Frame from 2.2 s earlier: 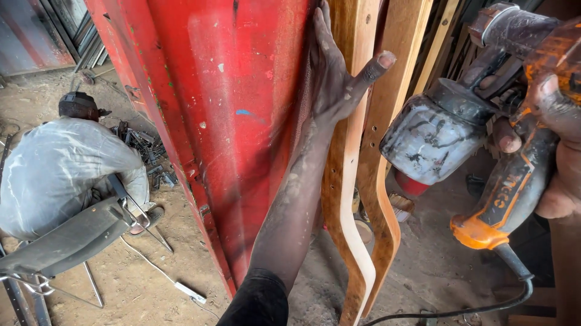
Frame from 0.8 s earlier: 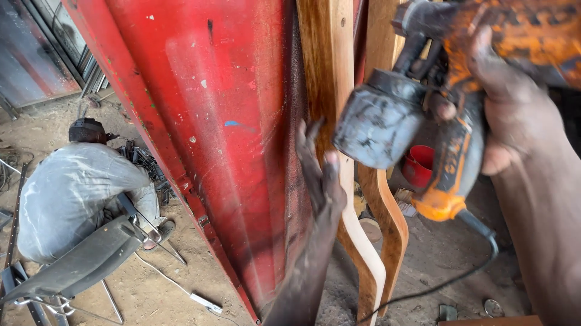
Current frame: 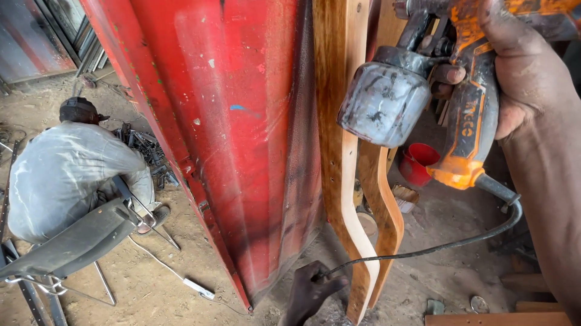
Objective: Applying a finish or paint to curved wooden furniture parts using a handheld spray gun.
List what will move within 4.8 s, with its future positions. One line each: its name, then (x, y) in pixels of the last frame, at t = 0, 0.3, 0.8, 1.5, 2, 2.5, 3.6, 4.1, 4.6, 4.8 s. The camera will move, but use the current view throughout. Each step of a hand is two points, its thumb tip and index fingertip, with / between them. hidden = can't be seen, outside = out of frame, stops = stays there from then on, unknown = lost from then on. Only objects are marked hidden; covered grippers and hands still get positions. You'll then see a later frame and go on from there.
orange electric spray gun: (449, 68) (464, 50) (454, 83) (442, 144) (425, 192) (412, 235) (404, 255) (396, 226) (389, 185) (391, 158)
black power cord: (418, 253) (409, 247) (411, 266) (376, 286) (345, 281) (340, 285) (339, 302) (332, 291) (315, 272) (328, 266)
left hand: (346, 278)/(324, 284) (306, 275)/(306, 296) (301, 279)/(287, 296) (290, 289)/(278, 307) (284, 287)/(274, 307) (296, 290)/(285, 306) (294, 300)/(283, 314) (282, 299)/(273, 314) (271, 294)/(262, 310) (266, 294)/(259, 309)
right hand: (484, 6)/(446, 4) outside/(479, 1) (476, 39)/(440, 44) (442, 132)/(434, 131) (425, 182)/(416, 180) (410, 216)/(402, 230) (396, 236)/(390, 252) (390, 211)/(381, 223) (387, 176)/(380, 178) (386, 150)/(379, 158)

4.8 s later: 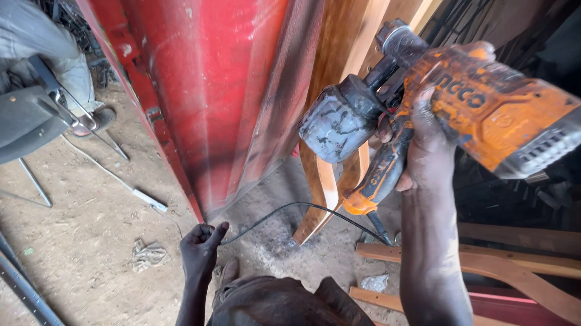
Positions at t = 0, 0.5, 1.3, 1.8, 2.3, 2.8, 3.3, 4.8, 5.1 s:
orange electric spray gun: (422, 100) outside outside (341, 77) (306, 148) (292, 185) (286, 204) outside outside
black power cord: (295, 204) (332, 199) (311, 191) (281, 202) (245, 230) (247, 242) (243, 250) (257, 201) (262, 206)
left hand: (225, 224)/(216, 238) (232, 222)/(223, 230) (237, 211)/(226, 219) (231, 215)/(219, 223) (223, 228)/(211, 236) (226, 239)/(214, 247) (225, 245)/(212, 253) (216, 228)/(205, 235) (220, 234)/(209, 240)
right hand: (424, 86)/(402, 96) outside outside (346, 26)/(350, 17) (324, 136)/(329, 126) (297, 187)/(309, 178) (276, 209)/(307, 195) outside outside

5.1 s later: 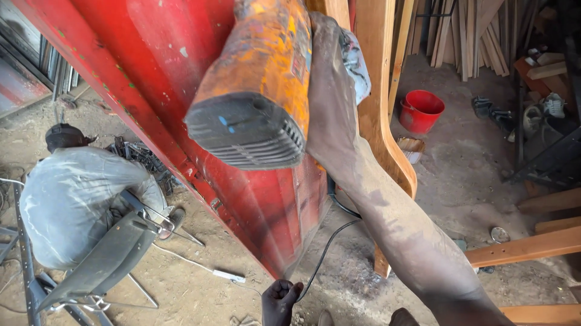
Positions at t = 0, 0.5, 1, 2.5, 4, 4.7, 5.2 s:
orange electric spray gun: (268, 77) (331, 182) (351, 231) (430, 226) (451, 245) (454, 237) (430, 198)
black power cord: (327, 246) (341, 290) (360, 297) (378, 294) (400, 301) (404, 296) (393, 282)
left hand: (300, 284)/(292, 293) (322, 300)/(315, 311) (343, 318)/outside (352, 319)/(344, 324) (368, 324)/outside (373, 323)/(362, 324) (363, 318)/(354, 322)
right hand: (275, 69)/(298, 25) (331, 182)/(349, 159) (349, 234)/(364, 214) (417, 218)/(416, 220) (441, 239)/(442, 241) (434, 233)/(438, 236) (414, 198)/(418, 203)

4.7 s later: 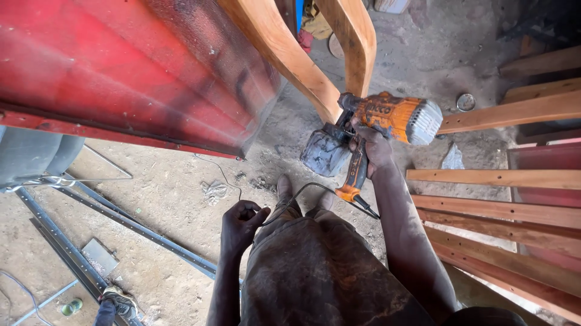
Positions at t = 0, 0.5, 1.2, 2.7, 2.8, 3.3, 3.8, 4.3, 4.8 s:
orange electric spray gun: (374, 122) (336, 77) (318, 48) outside outside outside hidden hidden outside
black power cord: (307, 185) (295, 174) (290, 164) (279, 157) (274, 146) (283, 130) (303, 128) (307, 102) (286, 151)
left hand: (269, 211)/(260, 212) (258, 208)/(250, 211) (248, 204)/(241, 208) (233, 193)/(229, 200) (232, 190)/(228, 198) (232, 187)/(227, 195) (230, 181)/(225, 191) (224, 180)/(219, 196) (230, 194)/(223, 209)
right hand: (352, 119)/(357, 122) (314, 78)/(322, 85) (288, 45)/(316, 68) outside outside outside unknown

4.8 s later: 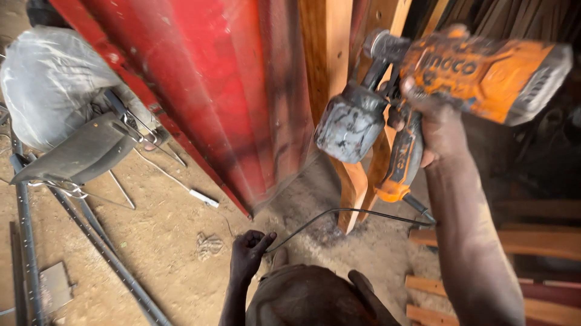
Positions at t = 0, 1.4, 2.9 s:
orange electric spray gun: (418, 86) (410, 223) (393, 235)
black power cord: (331, 210) (350, 269) (341, 301)
left hand: (274, 234)/(263, 246) (304, 272)/(293, 282) (281, 291)/(271, 296)
right hand: (404, 79)/(405, 80) (397, 224)/(400, 222) (380, 233)/(381, 232)

